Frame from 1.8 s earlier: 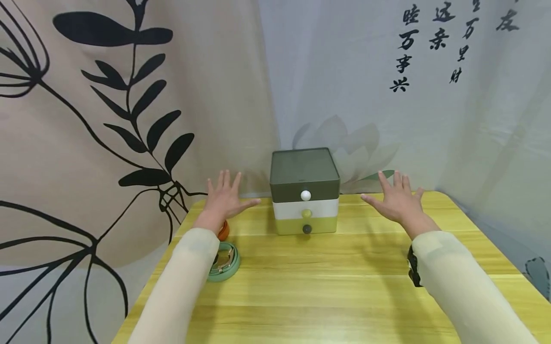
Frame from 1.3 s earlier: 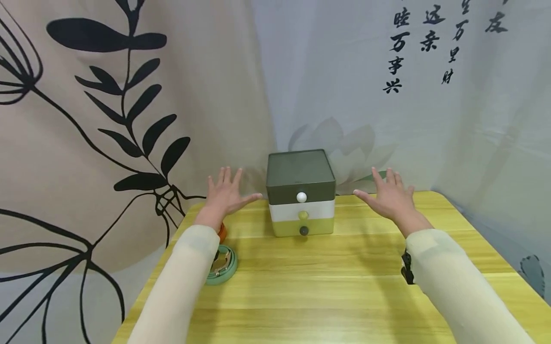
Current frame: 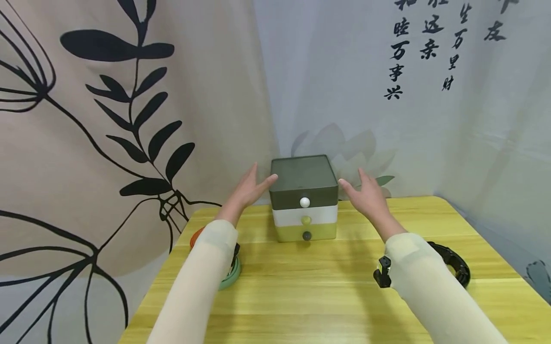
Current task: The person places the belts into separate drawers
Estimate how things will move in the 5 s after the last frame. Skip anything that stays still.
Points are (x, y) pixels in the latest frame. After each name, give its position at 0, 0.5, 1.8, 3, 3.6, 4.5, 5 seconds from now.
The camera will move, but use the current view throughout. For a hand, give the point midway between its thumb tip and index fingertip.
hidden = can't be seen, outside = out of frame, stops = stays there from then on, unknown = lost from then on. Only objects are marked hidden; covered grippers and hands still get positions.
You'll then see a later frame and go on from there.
left hand: (260, 168) (259, 168) (265, 177) (268, 180) stops
right hand: (345, 173) (341, 176) (310, 202) (299, 200) (298, 201) (299, 206) (299, 211)

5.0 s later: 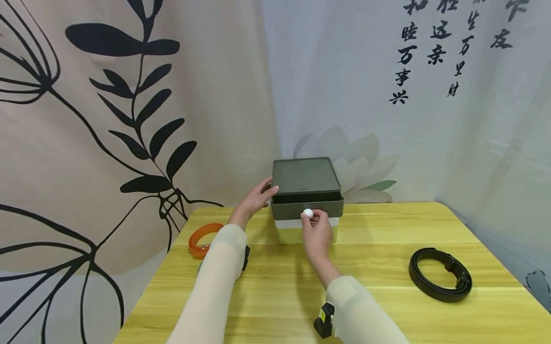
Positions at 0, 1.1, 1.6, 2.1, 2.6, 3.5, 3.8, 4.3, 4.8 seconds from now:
dark green drawer with white knob: (307, 206) (308, 211) (309, 213) (309, 214) stops
right hand: (302, 213) (302, 223) (303, 226) (303, 228) (303, 232) (307, 234) (315, 236) (336, 235) (354, 233)

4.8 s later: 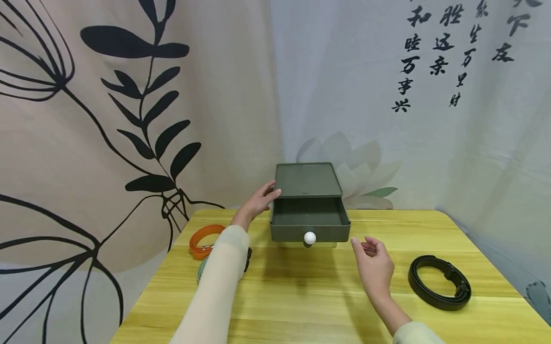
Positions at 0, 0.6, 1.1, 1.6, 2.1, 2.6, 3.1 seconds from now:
right hand: (354, 237) (373, 233) (392, 231) (417, 231) (428, 232) (439, 237) (439, 246)

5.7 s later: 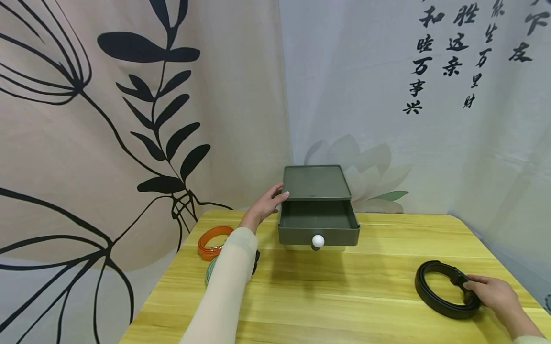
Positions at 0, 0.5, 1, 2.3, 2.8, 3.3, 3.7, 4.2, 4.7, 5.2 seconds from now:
coiled black belt: hidden hidden (426, 268) (404, 234) (402, 222) (399, 210) (391, 200) (375, 199) (357, 199) (339, 205)

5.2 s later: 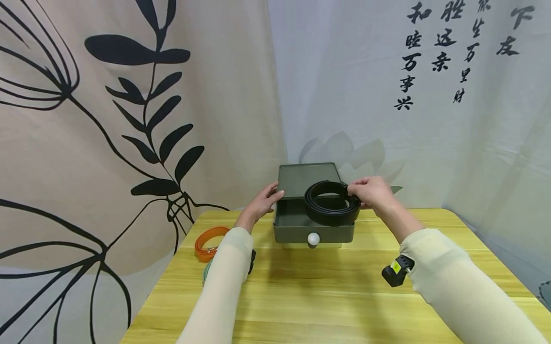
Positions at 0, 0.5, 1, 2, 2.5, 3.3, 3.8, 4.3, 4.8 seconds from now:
coiled black belt: (332, 203) (324, 209) (318, 212) (315, 214) (313, 212) stops
right hand: (343, 190) (334, 197) (329, 201) (332, 205) (326, 204) (322, 196) (320, 194) (316, 198) (312, 213)

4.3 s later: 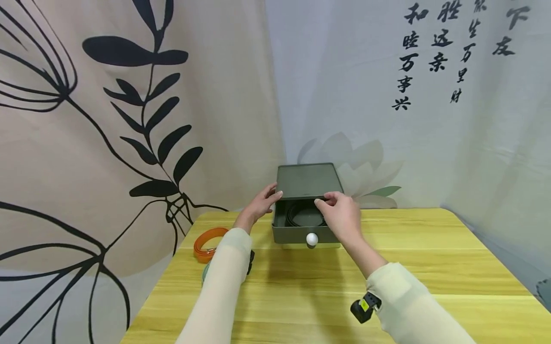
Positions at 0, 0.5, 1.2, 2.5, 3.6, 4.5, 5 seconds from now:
dark green drawer with white knob: (312, 223) (312, 223) (312, 223) (311, 218) (311, 213) (310, 208) (310, 206)
right hand: (314, 198) (310, 214) (308, 236) (305, 231) (305, 221) (306, 213) (306, 210)

